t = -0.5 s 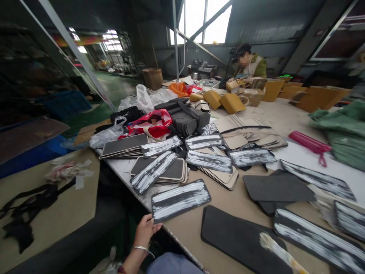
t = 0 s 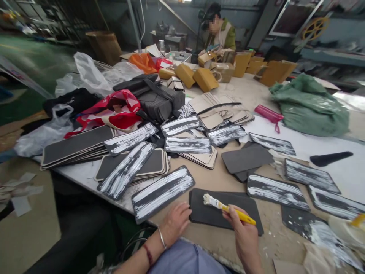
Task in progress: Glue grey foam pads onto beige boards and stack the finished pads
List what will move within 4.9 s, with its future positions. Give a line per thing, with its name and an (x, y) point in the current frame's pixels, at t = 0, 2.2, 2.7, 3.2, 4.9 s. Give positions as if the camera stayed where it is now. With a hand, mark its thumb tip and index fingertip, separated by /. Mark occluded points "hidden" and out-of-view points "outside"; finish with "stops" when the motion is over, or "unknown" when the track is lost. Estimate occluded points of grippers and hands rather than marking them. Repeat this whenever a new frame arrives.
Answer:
yellow-handled glue brush: (229, 209) outside outside (275, 239) outside
right hand: (231, 209)/(230, 206) outside outside/(362, 262) (279, 239)/(273, 235) outside

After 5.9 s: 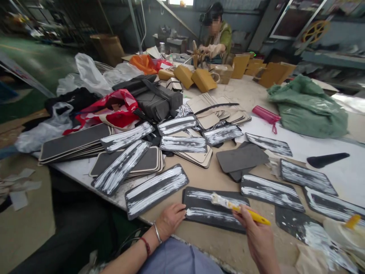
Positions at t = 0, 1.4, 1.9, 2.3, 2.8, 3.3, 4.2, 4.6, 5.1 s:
yellow-handled glue brush: (241, 209) hidden (281, 241) (283, 249) (203, 211) (217, 203) (281, 253) (233, 236) (235, 239)
left hand: (184, 216)/(187, 213) (184, 214)/(187, 214) (185, 216)/(188, 214) (184, 215)/(187, 214) (182, 213)/(184, 214) (184, 215)/(184, 215) (184, 216)/(186, 213) (183, 208)/(187, 203) (188, 203)/(185, 204)

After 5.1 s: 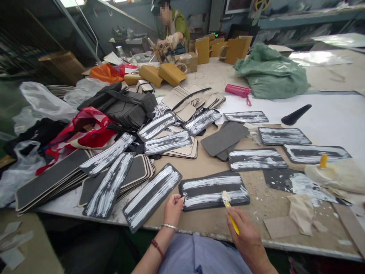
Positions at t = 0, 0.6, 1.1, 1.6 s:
yellow-handled glue brush: (230, 212) (209, 204) (268, 206) (259, 188)
right hand: (227, 218)/(224, 209) (214, 206)/(211, 203) (268, 204)/(266, 203) (262, 186)/(258, 186)

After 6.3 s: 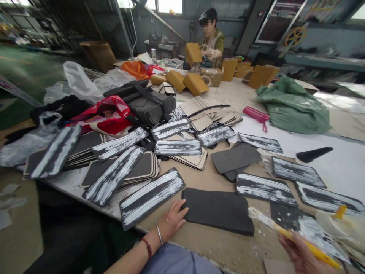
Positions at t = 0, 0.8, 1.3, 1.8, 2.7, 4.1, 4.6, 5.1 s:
yellow-handled glue brush: (291, 236) (206, 199) (247, 212) (273, 230) (267, 244) (259, 233) (217, 222) (190, 227)
left hand: (182, 219)/(188, 210) (181, 219)/(188, 210) (180, 216)/(187, 211) (181, 215)/(187, 209) (173, 211)/(185, 210) (181, 218)/(184, 208) stops
right hand: (294, 234)/(293, 232) (208, 197)/(210, 198) (249, 209)/(248, 210) (268, 227)/(266, 226) (268, 239)/(266, 240) (259, 240)/(250, 228) (217, 227)/(213, 219) (192, 232)/(185, 223)

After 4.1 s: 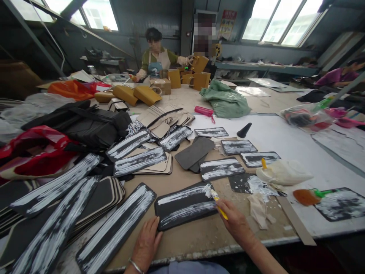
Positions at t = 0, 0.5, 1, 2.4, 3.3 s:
yellow-handled glue brush: (218, 205) (183, 215) (161, 234) (187, 230) (219, 215)
left hand: (158, 231)/(159, 219) (155, 232)/(159, 220) (156, 230)/(160, 222) (153, 222)/(157, 216) (156, 223)/(154, 225)
right hand: (219, 211)/(212, 205) (184, 220)/(179, 214) (163, 238)/(154, 233) (186, 237)/(182, 228) (218, 212)/(220, 213)

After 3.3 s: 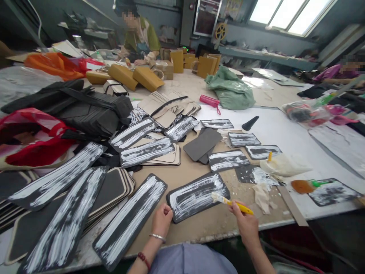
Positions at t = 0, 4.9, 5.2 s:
yellow-handled glue brush: (232, 204) (263, 188) (209, 193)
grey foam pad: (198, 196) (201, 143) (201, 143)
left hand: (171, 212)/(170, 214) (172, 221)/(176, 210) (174, 223)/(178, 213)
right hand: (232, 202)/(231, 202) (258, 185)/(257, 185) (211, 190)/(211, 190)

